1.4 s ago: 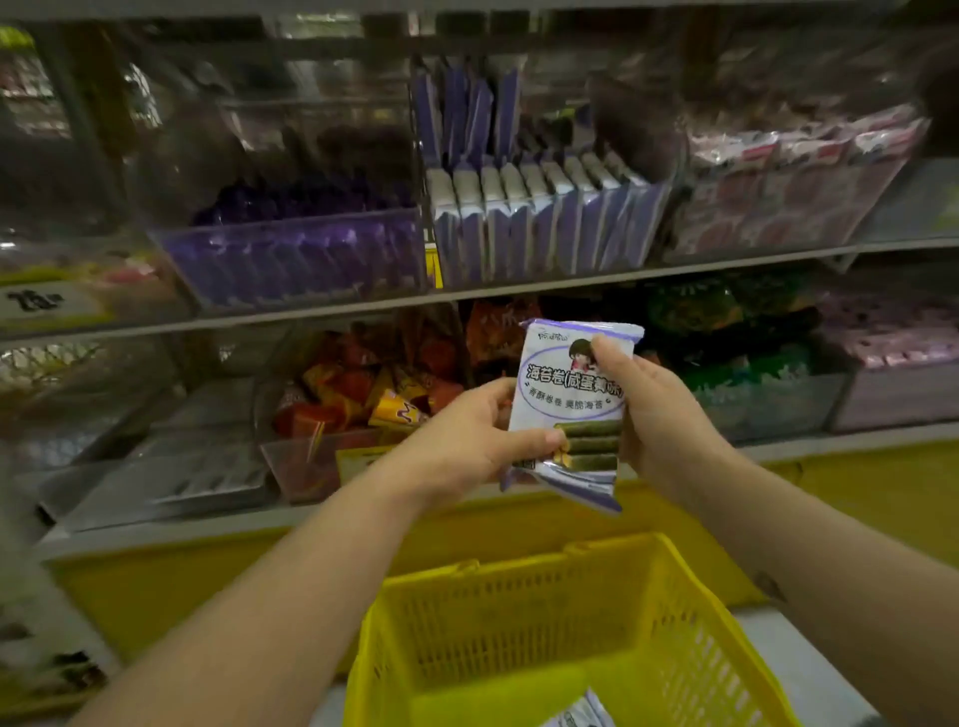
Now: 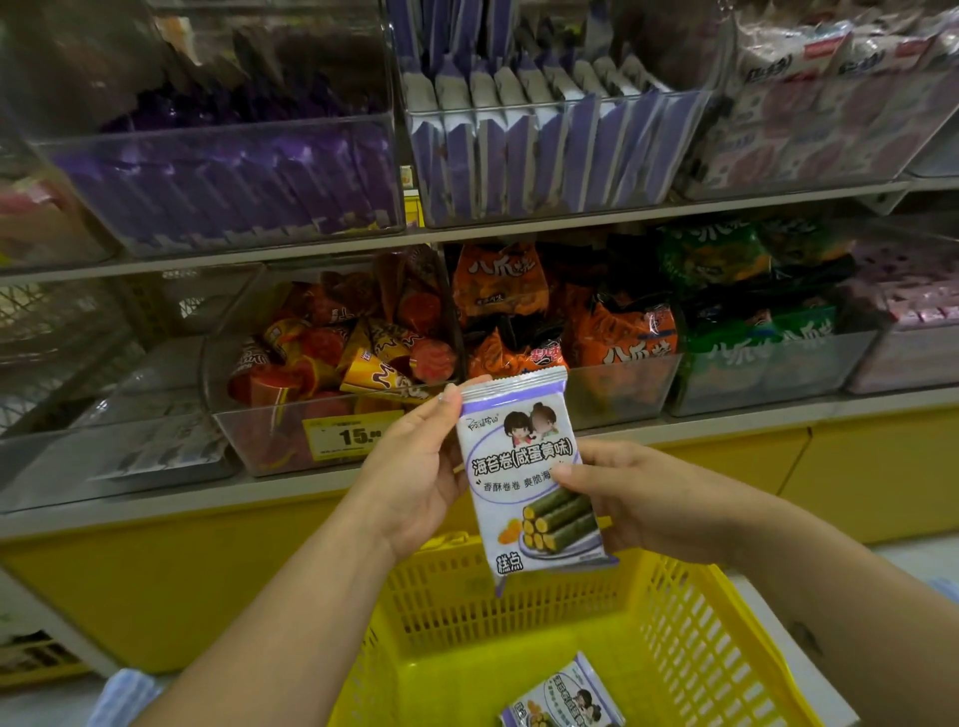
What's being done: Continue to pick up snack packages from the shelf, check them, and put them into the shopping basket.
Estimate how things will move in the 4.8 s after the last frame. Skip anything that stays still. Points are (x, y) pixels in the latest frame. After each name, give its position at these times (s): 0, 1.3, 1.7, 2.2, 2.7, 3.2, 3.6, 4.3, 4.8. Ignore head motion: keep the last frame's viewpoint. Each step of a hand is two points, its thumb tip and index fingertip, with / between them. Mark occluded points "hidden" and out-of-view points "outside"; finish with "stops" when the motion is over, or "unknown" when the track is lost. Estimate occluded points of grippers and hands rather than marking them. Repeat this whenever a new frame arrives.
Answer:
white and purple seaweed roll snack packet: (529, 477) (550, 447) (546, 435) (513, 441) (541, 445) (507, 398) (528, 412) (552, 445) (523, 429)
left hand: (461, 389)/(498, 389) (508, 448)/(525, 448) (501, 444)/(496, 401) (530, 444)/(535, 401) (527, 460)/(510, 378) (457, 421)/(454, 375) (462, 402)/(458, 374) (503, 448)/(470, 377) (489, 418)/(461, 371)
right hand: (547, 472)/(513, 477) (569, 430)/(528, 442) (558, 424)/(531, 428) (537, 433)/(526, 381) (543, 450)/(531, 369) (594, 419)/(594, 402) (601, 386)/(586, 394) (608, 399)/(581, 416) (559, 417)/(527, 406)

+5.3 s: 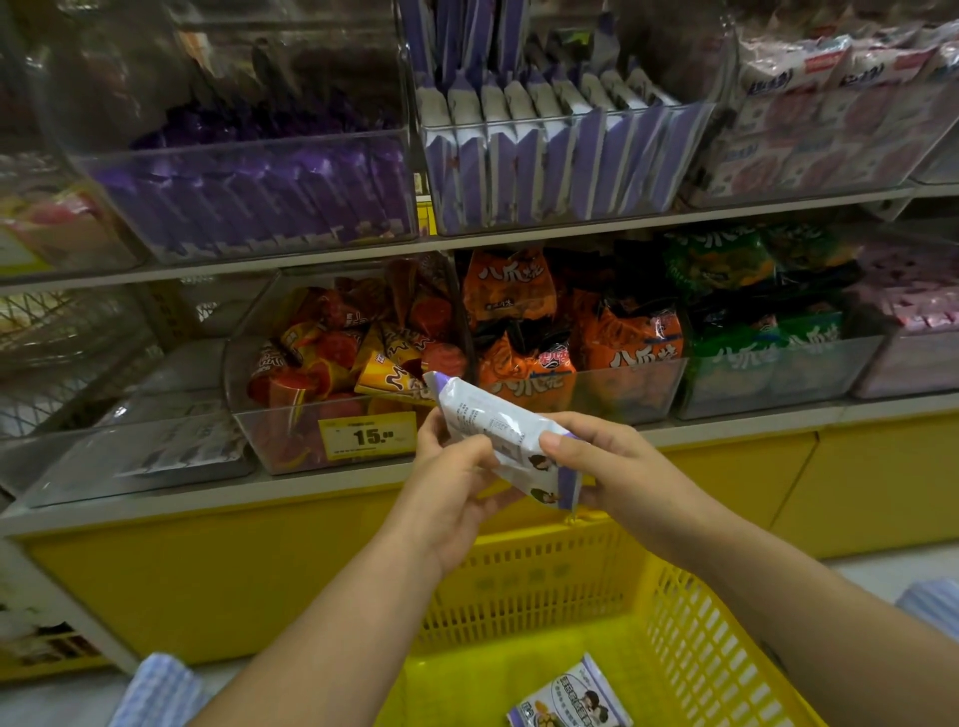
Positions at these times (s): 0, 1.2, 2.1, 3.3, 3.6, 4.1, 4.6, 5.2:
white and purple seaweed roll snack packet: (506, 441) (574, 186) outside (590, 36) (591, 55) (606, 58) (621, 51) hidden
left hand: (501, 462)/(471, 395) (562, 130)/(533, 130) (521, 1)/outside outside outside outside (583, 25)/outside (532, 30)/outside
right hand: (540, 435)/(506, 427) (626, 276)/(592, 123) outside outside/(587, 6) (585, 35)/(581, 33) (604, 34)/(590, 32) (613, 40)/(609, 15) (578, 61)/(579, 66)

